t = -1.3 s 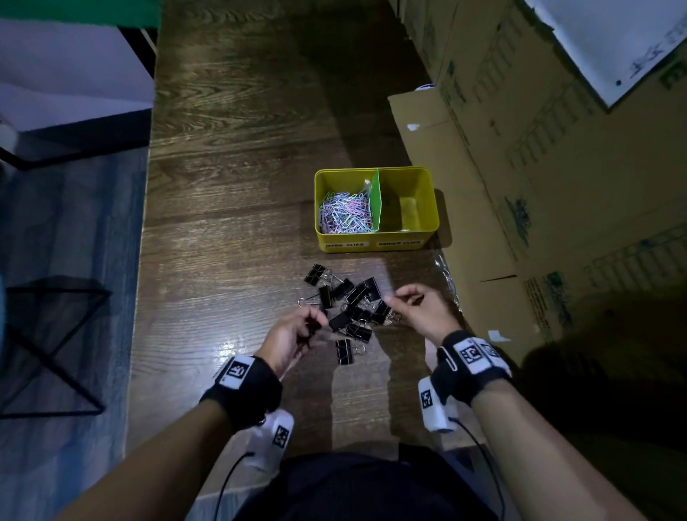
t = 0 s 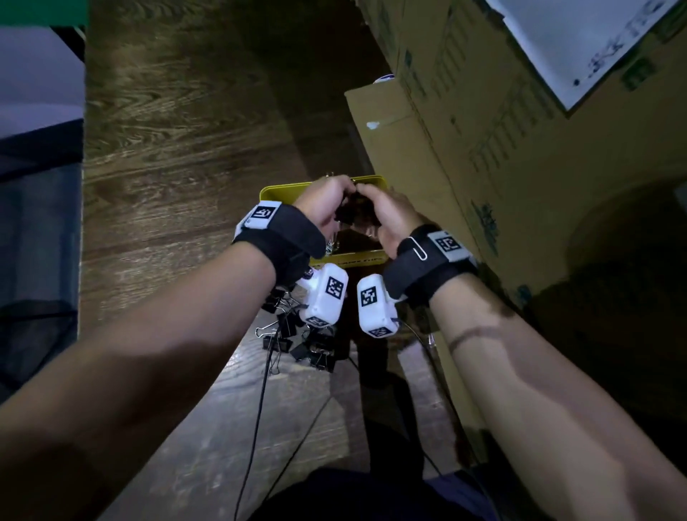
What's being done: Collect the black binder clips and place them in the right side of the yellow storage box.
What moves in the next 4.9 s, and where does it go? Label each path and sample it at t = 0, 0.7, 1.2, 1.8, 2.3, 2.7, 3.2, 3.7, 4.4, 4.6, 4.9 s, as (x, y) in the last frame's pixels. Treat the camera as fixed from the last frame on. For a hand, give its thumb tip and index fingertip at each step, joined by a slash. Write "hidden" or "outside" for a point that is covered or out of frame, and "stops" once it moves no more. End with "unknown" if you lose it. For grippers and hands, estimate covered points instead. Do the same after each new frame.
bunch of black binder clips: (355, 212) (361, 224) (361, 224) (361, 224) (361, 224) (361, 224) (361, 224) hidden hidden hidden hidden
bunch of black binder clips: hidden (267, 303) (272, 314) (224, 324) (266, 352) (232, 345) (312, 229) (357, 217) hidden hidden hidden
bunch of black binder clips: hidden (332, 314) (328, 320) (351, 321) (312, 327) (337, 322) (389, 288) (381, 208) hidden hidden hidden
bunch of black binder clips: hidden hidden hidden (280, 330) (280, 330) (280, 330) (280, 330) (280, 330) (282, 326) (274, 330) (263, 330)
bunch of black binder clips: hidden hidden hidden (304, 309) (304, 309) (304, 309) (304, 309) (304, 309) (301, 303) (310, 300) (321, 303)
left hand: (357, 189)/(361, 191) (259, 281)/(263, 291) (278, 322)/(281, 309) (235, 336)/(248, 317) (287, 354)/(264, 339) (241, 335)/(239, 326) (332, 209)/(335, 200) (364, 222)/(364, 211) (277, 349)/(293, 321) (284, 353)/(286, 331) (275, 339)/(274, 323)
right hand: (356, 185)/(349, 190) (344, 272)/(341, 271) (327, 321)/(326, 322) (345, 323)/(339, 314) (298, 334)/(323, 302) (322, 328)/(336, 318) (388, 262)/(381, 263) (373, 169)/(377, 184) (287, 309)/(277, 300) (313, 326)/(298, 310) (313, 311)/(308, 314)

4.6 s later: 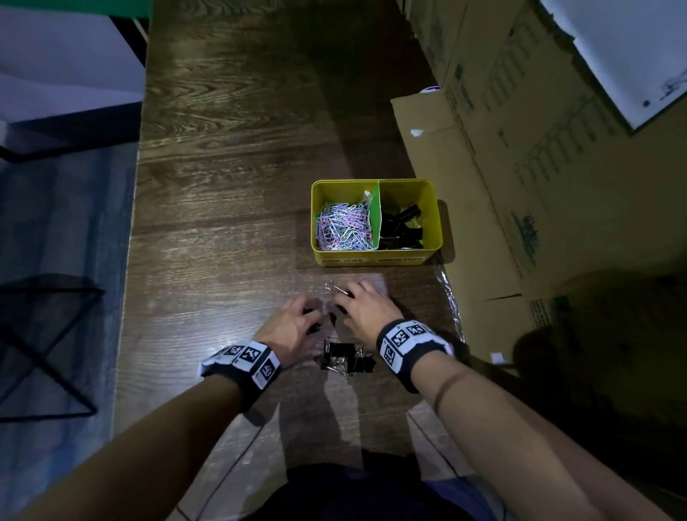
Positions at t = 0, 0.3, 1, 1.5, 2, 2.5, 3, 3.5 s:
bunch of black binder clips: (312, 318) (303, 317) (321, 360) (286, 349) (298, 345) (317, 301) (338, 253) hidden
bunch of black binder clips: (343, 294) (356, 298) (342, 343) (331, 349) (389, 295) (420, 294) (477, 248) hidden
left hand: (320, 341)/(322, 320) (313, 327)/(312, 311) (333, 369)/(329, 350) (283, 335)/(294, 329) (316, 331)/(320, 319) (371, 362)/(364, 349) (352, 238)/(345, 227) (429, 168)/(422, 181)
right hand: (350, 318)/(335, 302) (353, 303)/(347, 305) (341, 351)/(333, 338) (327, 377)/(324, 339) (372, 298)/(372, 291) (413, 292)/(408, 284) (467, 240)/(465, 227) (424, 163)/(410, 177)

